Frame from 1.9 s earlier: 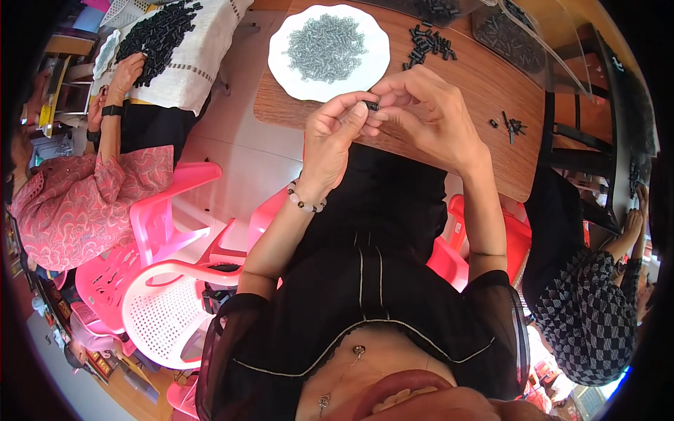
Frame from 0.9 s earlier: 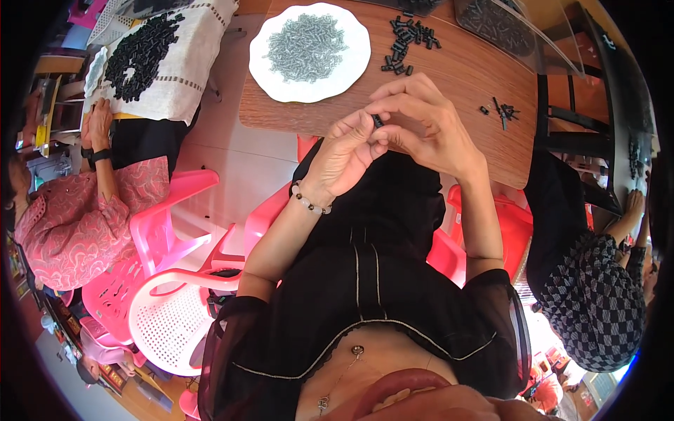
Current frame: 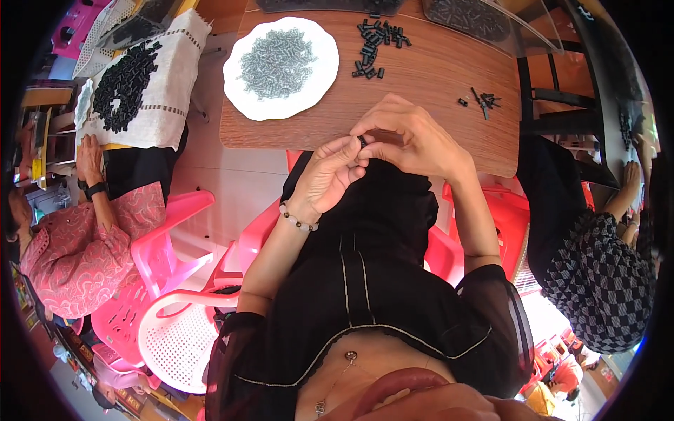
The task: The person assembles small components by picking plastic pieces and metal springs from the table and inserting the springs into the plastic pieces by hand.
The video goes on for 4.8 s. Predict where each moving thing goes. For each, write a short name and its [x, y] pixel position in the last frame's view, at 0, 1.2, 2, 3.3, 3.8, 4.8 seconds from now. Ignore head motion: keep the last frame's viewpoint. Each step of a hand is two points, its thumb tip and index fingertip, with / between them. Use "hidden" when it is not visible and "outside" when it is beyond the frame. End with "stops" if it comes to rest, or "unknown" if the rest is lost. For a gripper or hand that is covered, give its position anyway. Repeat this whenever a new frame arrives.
black plastic sleeve piece: [362, 141] [352, 130] [354, 125] [362, 139] [372, 151] [369, 138]
small black plastic insert: hidden [400, 62] [373, 132] [371, 146] [381, 160] [379, 145]
left hand: [352, 141]/[367, 140] [344, 129]/[361, 128] [344, 130]/[361, 119] [355, 144]/[369, 140] [365, 155]/[379, 152] [356, 146]/[377, 137]
right hand: [370, 151]/[362, 131] [404, 67]/[408, 62] [382, 138]/[380, 131] [374, 152]/[379, 150] [379, 170]/[362, 145] [383, 166]/[378, 116]

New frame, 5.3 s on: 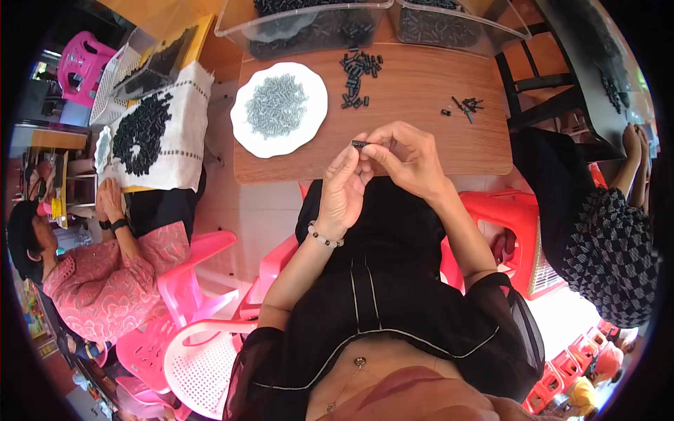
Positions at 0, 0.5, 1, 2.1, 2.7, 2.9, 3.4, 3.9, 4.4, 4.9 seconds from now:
black plastic sleeve piece: [358, 144] outside hidden hidden hidden hidden hidden hidden hidden hidden
black plastic sleeve piece: hidden hidden hidden [331, 141] [332, 147] [330, 147] [324, 146] [317, 145] [320, 144] [323, 148]
small metal spring: hidden hidden hidden hidden hidden hidden hidden [299, 106] [325, 148] [328, 152]
left hand: [349, 149]/[361, 136] [353, 148]/[362, 153] [354, 147]/[363, 152] [326, 147]/[335, 142] [328, 151]/[335, 142] [329, 151]/[336, 141] [331, 152]/[337, 141] [310, 149]/[321, 141] [312, 150]/[320, 139] [317, 154]/[325, 142]
right hand: [373, 147]/[375, 139] outside [392, 63]/[383, 49] [341, 152]/[320, 137] [306, 120]/[303, 111] [302, 121]/[298, 112] [299, 111]/[298, 110] [304, 110]/[306, 104] [333, 151]/[336, 143] [335, 157]/[338, 145]

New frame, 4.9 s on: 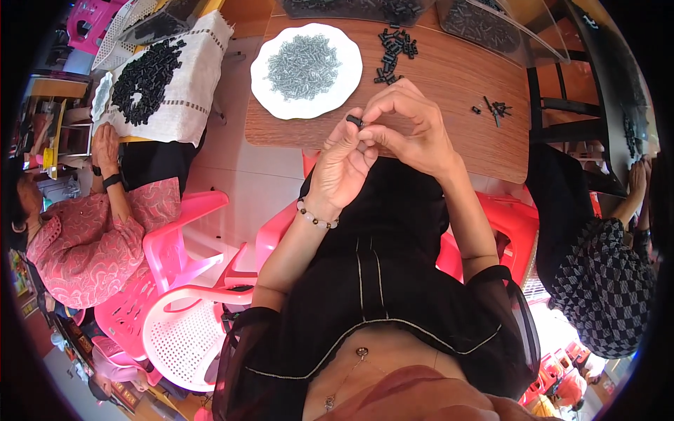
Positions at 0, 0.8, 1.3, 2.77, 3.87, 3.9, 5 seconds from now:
black plastic sleeve piece: [354, 120] [370, 133] [366, 127] [371, 126] [382, 143] stops
small black plastic insert: hidden hidden [414, 45] [391, 134] [390, 151] [390, 151] [389, 158]
left hand: [347, 126]/[356, 114] [358, 133]/[371, 131] [356, 127]/[369, 126] [358, 127]/[372, 123] [375, 147]/[386, 141] [376, 149]/[387, 142] [368, 152]/[389, 150]
right hand: [367, 133]/[374, 121] [373, 148]/[367, 127] [422, 50]/[419, 46] [398, 136]/[395, 127] [393, 158]/[402, 154] [393, 159]/[402, 155] [391, 167]/[403, 162]

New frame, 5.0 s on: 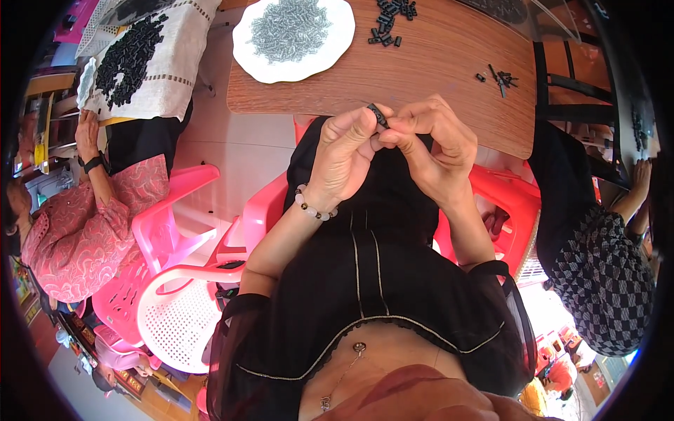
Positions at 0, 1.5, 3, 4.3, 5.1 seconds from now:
black plastic sleeve piece: [376, 112] [384, 126] [390, 139] [394, 134] [384, 118]
small black plastic insert: [383, 122] [393, 137] [394, 147] [400, 139] [388, 124]
left hand: [359, 115]/[383, 114] [374, 132]/[387, 130] [375, 140]/[393, 136] [379, 134]/[400, 131] [370, 113]/[386, 122]
right hand: [386, 133]/[399, 127] [384, 160]/[377, 113] [385, 152]/[387, 126] [389, 147]/[387, 123] [386, 134]/[395, 115]

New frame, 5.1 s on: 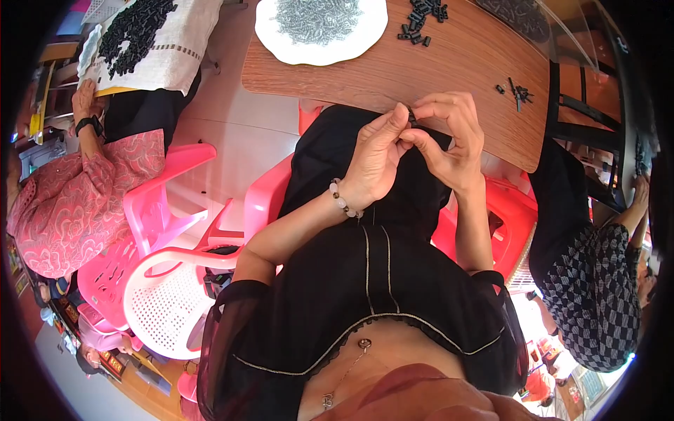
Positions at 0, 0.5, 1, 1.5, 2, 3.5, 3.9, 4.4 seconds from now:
black plastic sleeve piece: hidden hidden hidden [431, 41] [431, 41] [432, 37] [418, 55] [381, 67]
left hand: [396, 107]/[410, 118] [397, 105]/[409, 118] [392, 104]/[407, 113] [389, 109]/[409, 108] [390, 97]/[414, 103] [382, 73]/[393, 86] [387, 74]/[404, 82] [369, 73]/[385, 72]
right hand: [409, 130]/[422, 113] [412, 124]/[421, 110] [409, 126]/[419, 111] [415, 129]/[431, 116] [424, 121]/[437, 113] [430, 49]/[433, 37] [418, 70]/[417, 52] [391, 73]/[382, 56]

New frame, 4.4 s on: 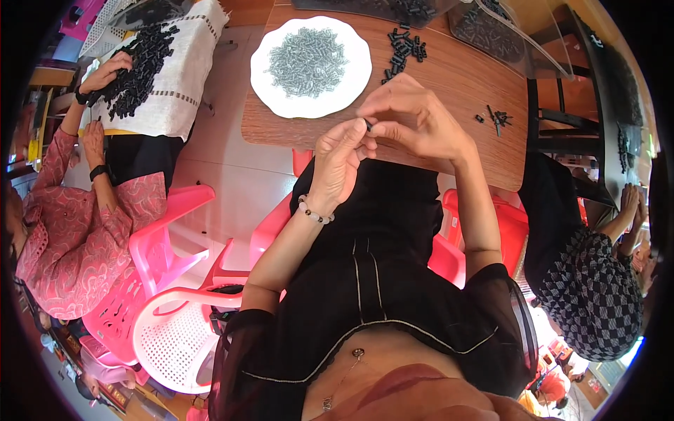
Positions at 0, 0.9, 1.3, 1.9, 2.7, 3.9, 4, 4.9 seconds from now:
black plastic sleeve piece: [368, 125] [361, 130] [352, 121] [257, 87] [377, 116] [404, 150] [401, 148] [386, 140]
small metal spring: hidden [327, 52] [336, 55] [365, 63] [394, 110] hidden hidden hidden
left hand: [357, 125]/[371, 122] [354, 126]/[369, 124] [339, 118]/[354, 112] [248, 88]/[255, 78] [358, 112]/[374, 110] [381, 144]/[397, 147] [379, 144]/[395, 147] [370, 136]/[385, 142]
right hand: [377, 124]/[368, 109] [332, 49]/[334, 43] [345, 49]/[339, 49] [371, 61]/[367, 61] [403, 110]/[401, 100] [396, 163]/[393, 142] [394, 161]/[391, 140] [425, 47]/[422, 38]

